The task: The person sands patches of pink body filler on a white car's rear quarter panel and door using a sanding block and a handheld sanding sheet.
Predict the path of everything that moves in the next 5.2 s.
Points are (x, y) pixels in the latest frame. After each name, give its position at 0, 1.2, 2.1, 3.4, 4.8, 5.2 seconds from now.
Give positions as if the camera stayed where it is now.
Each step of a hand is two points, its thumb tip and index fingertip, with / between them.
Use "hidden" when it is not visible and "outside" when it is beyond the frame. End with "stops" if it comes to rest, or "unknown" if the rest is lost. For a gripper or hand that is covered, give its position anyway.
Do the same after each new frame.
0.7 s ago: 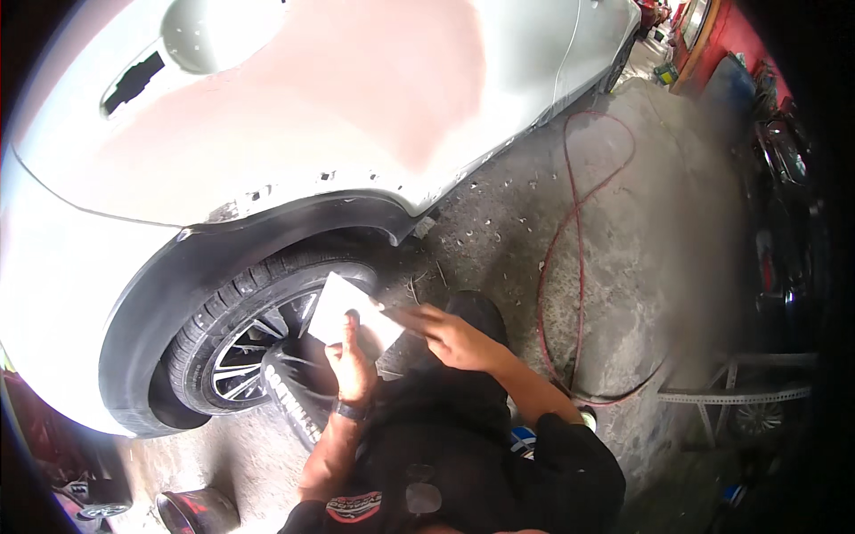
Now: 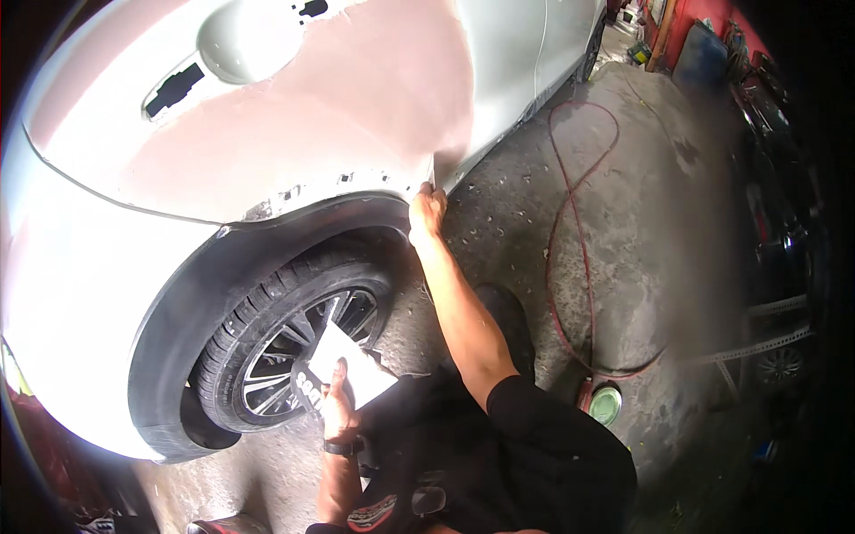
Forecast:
metal filler spreader with pink smear: (350, 366) (386, 322) (373, 293) (396, 320) (451, 333) (451, 367)
metal filler spreader: (432, 175) (419, 311) (400, 333) (454, 312) (465, 282) (465, 273)
left hand: (340, 362)/(344, 357) (371, 319)/(385, 314) (371, 302)/(383, 284) (384, 316)/(396, 307) (427, 324)/(445, 312) (431, 360)/(447, 352)
right hand: (428, 181)/(430, 181) (436, 317)/(416, 303) (419, 361)/(389, 347) (463, 318)/(443, 294) (463, 311)/(459, 295) (465, 296)/(468, 285)

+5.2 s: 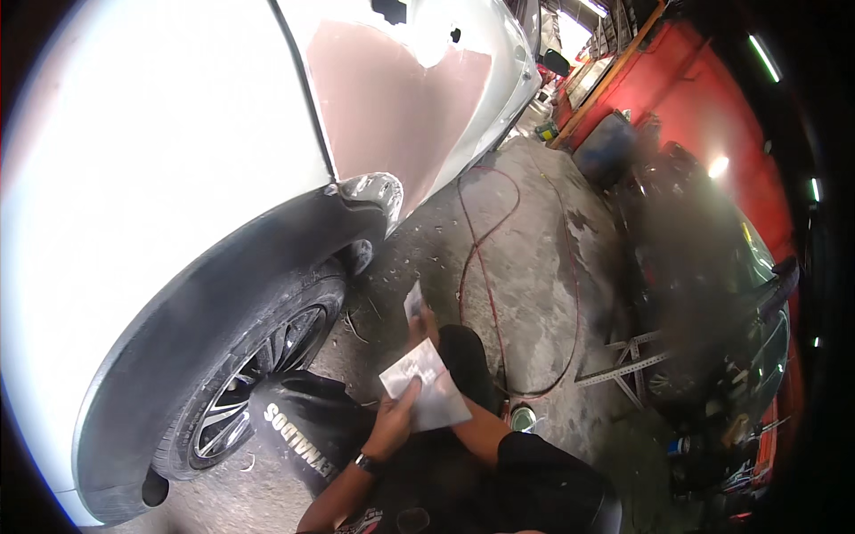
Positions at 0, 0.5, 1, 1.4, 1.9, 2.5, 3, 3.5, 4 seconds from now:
metal filler spreader with pink smear: (425, 386) (406, 378) (360, 358) (368, 360) (376, 356) (370, 349) (365, 341) (363, 327) (359, 323)
metal filler spreader: (414, 303) (405, 297) (428, 275) (441, 286) (447, 284) (454, 291) (452, 299) (446, 314) (432, 304)
left hand: (407, 380)/(415, 373) (390, 370)/(403, 363) (350, 353)/(347, 344) (359, 351)/(361, 346) (366, 347)/(364, 340) (361, 345)/(358, 337) (355, 337)/(353, 330) (351, 345)/(355, 329) (357, 345)/(359, 330)
right hand: (416, 324)/(414, 315) (412, 309)/(412, 297) (432, 277)/(432, 265) (448, 290)/(440, 285) (451, 289)/(445, 280) (458, 298)/(450, 285) (460, 306)/(453, 294) (445, 341)/(436, 331) (433, 348)/(419, 335)

